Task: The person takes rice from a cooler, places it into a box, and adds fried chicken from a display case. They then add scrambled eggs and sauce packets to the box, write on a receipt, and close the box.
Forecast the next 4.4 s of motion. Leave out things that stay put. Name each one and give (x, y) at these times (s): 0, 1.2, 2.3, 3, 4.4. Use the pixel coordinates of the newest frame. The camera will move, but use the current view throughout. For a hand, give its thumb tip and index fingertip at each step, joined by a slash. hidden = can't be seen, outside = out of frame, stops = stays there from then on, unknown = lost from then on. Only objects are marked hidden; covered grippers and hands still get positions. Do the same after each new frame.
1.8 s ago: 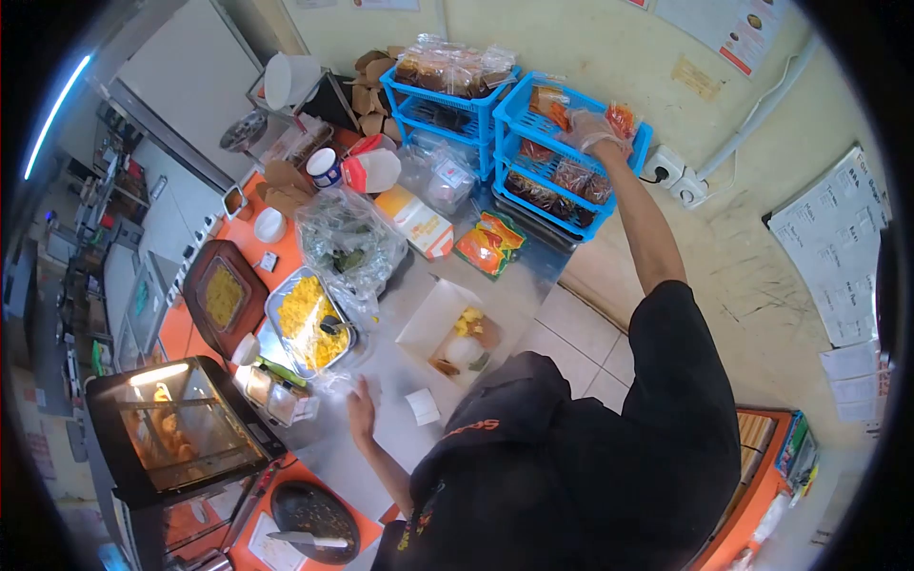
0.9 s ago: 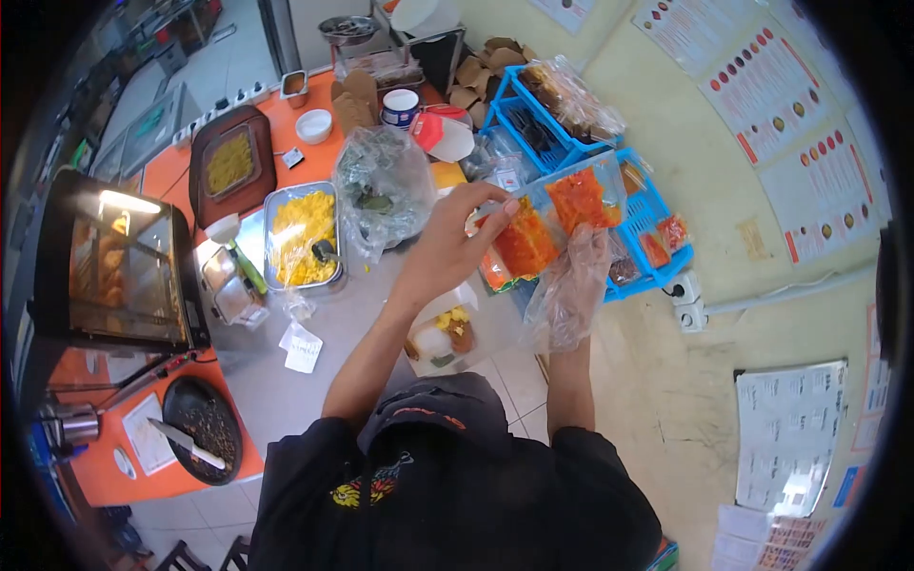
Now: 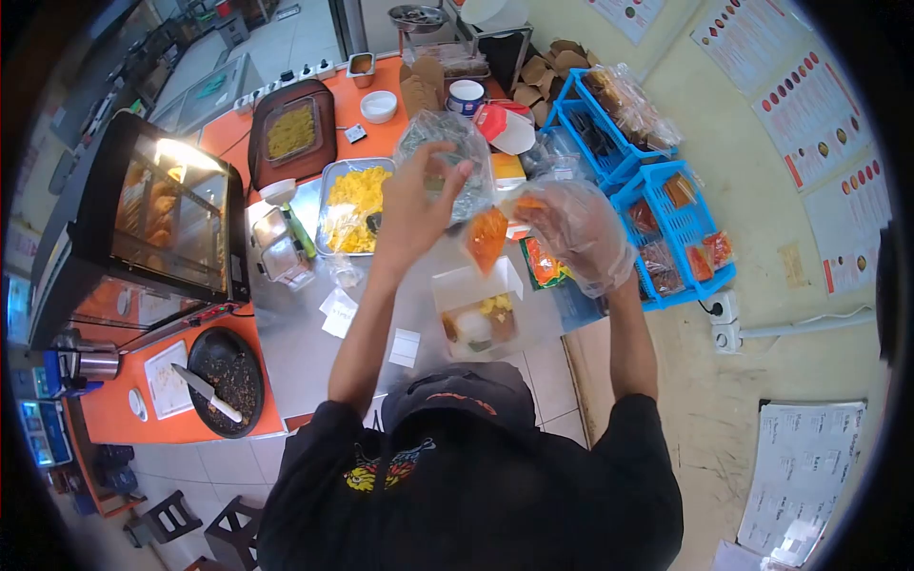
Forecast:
orange sauce packet: (531, 211) (478, 252) (486, 220) (444, 237) (557, 219)
orange sauce packet: (486, 237) (441, 265) (443, 236) (406, 260) (427, 216)
left hand: (475, 176)/(464, 164) (443, 216)/(434, 240) (438, 173)/(436, 208) (417, 208)/(412, 241) (391, 179)/(401, 191)
right hand: (528, 222)/(526, 196) (465, 237)/(460, 220) (499, 190)/(502, 189) (446, 238)/(458, 229) (582, 199)/(568, 213)

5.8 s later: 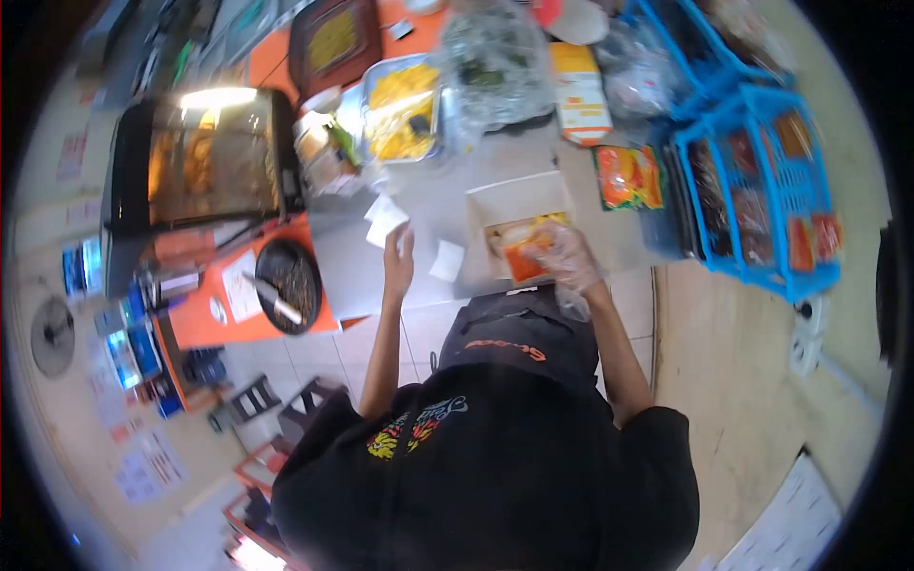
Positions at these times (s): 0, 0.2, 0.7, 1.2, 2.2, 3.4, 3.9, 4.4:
orange sauce packet: (526, 257) (439, 249) (434, 221) stops
long paper receipt: (386, 221) (386, 221) (386, 221) (386, 221) (376, 227) (376, 273) (381, 273) (380, 264)
pen: (556, 161) (556, 161) (556, 161) (556, 161) (556, 161) hidden hidden (393, 272)
left hand: (412, 234)/(410, 223) (384, 291)/(384, 284) (427, 234)/(394, 206) (523, 220)/(522, 197) (369, 360)/(375, 330) (369, 281)/(350, 266) (380, 288)/(361, 265) (386, 295)/(356, 262)
right hand: (524, 251)/(532, 240) (431, 242)/(440, 228) (439, 162)/(482, 141) (543, 257)/(572, 225) (378, 244)/(377, 229) (546, 166)/(568, 150) (559, 138)/(562, 151) (393, 268)/(392, 269)

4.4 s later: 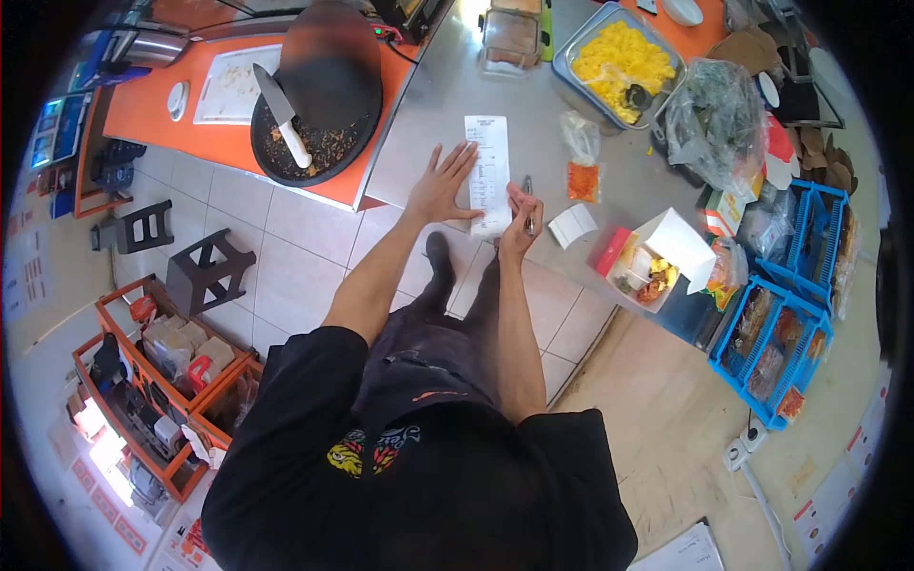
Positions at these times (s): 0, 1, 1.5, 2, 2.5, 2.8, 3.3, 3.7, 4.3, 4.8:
pen: (528, 203) (511, 190) (508, 193) (509, 192) (509, 200) (501, 199) (526, 192) (525, 203) (528, 205) (533, 215)
right hand: (531, 199)/(519, 195) (493, 164)/(495, 176) (495, 163)/(498, 180) (494, 163)/(496, 178) (491, 172)/(491, 180) (495, 173)/(497, 184) (503, 165)/(504, 174) (510, 173)/(511, 191) (513, 178)/(514, 195) (518, 185)/(518, 202)

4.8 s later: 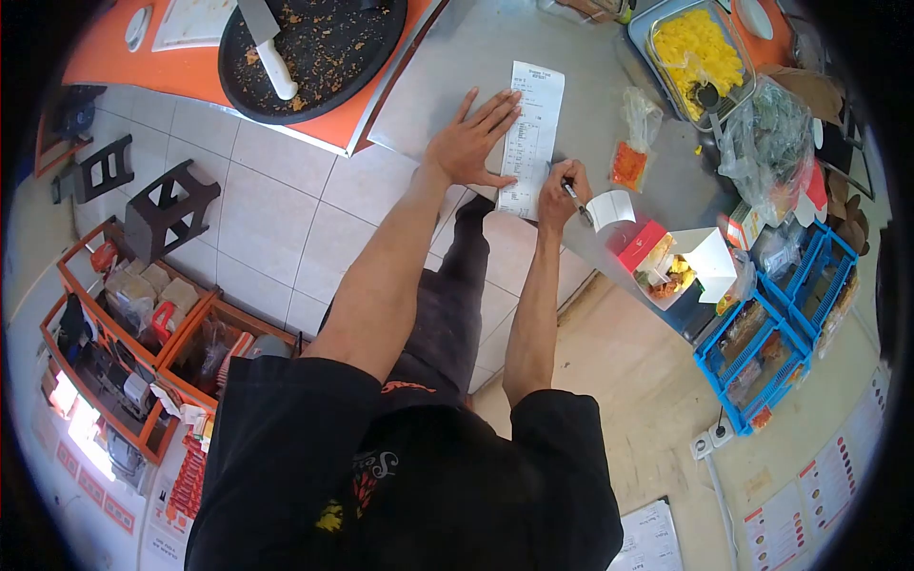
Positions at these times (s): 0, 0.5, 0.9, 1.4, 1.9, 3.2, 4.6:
pen: (573, 194) (563, 203) (569, 203) (567, 199) (565, 212) (562, 227) (561, 155)
right hand: (565, 158)/(561, 178) (560, 170)/(558, 183) (563, 168)/(555, 182) (561, 166)/(557, 183) (562, 176)/(555, 195) (558, 191)/(552, 206) (685, 247)/(696, 258)

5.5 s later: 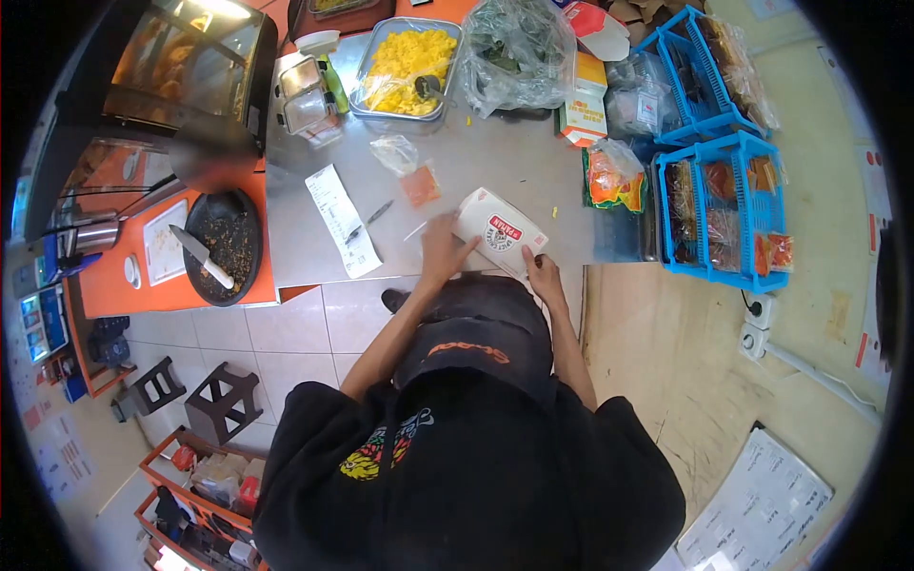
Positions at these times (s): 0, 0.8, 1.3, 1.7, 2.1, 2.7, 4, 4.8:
red and white takeaway box: (501, 233) (505, 216) (507, 220) (538, 198) (538, 198) (538, 198) (516, 227) (520, 222)
small white label sticker: (417, 234) (417, 234) (424, 237) (461, 231) (471, 205) (531, 173) (505, 207) (456, 207)
left hand: (475, 239)/(447, 210) (480, 180)/(453, 192) (437, 216)/(397, 217) (450, 246)/(451, 225) (469, 219)/(450, 196) (452, 223)/(443, 196) (496, 212)/(498, 204) (453, 206)/(438, 183)
right hand: (522, 257)/(534, 261) (530, 194)/(537, 202) (540, 226)/(555, 215) (476, 221)/(478, 198) (491, 210)/(499, 182) (541, 179)/(540, 177) (524, 214)/(526, 198) (481, 207)/(485, 191)

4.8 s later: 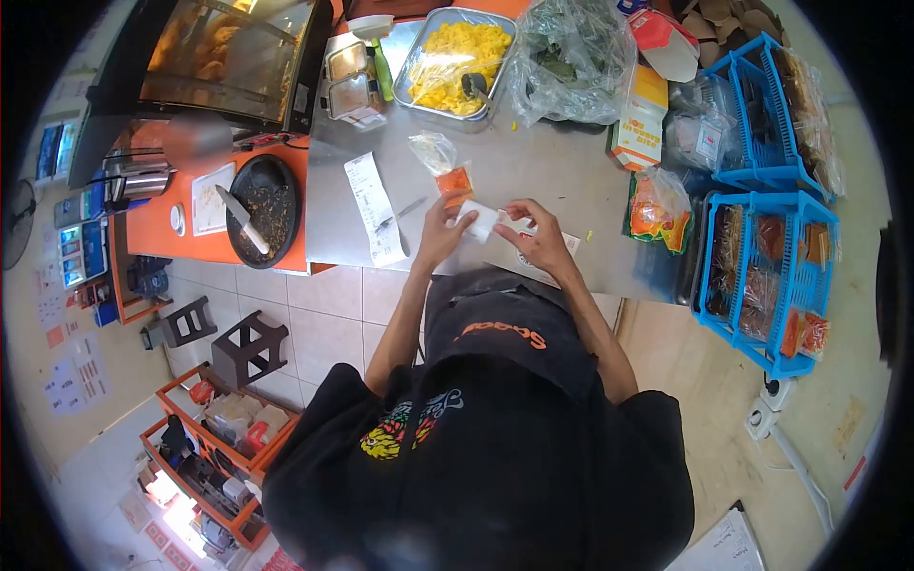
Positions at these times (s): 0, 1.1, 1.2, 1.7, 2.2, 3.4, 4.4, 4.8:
small white label sticker: (480, 220) (510, 200) (513, 205) (527, 226) (537, 240) (549, 252) hidden hidden
left hand: (476, 218)/(467, 191) (481, 219)/(481, 172) (466, 217)/(474, 180) (511, 247)/(499, 225) (498, 251)/(488, 236) (510, 239)/(496, 223) (510, 249)/(490, 238) (511, 247)/(490, 236)
right hand: (502, 226)/(511, 209) (540, 214)/(552, 193) (560, 205)/(574, 188) (548, 261)/(561, 237) (545, 266)/(561, 243) (542, 250)/(550, 240) stops

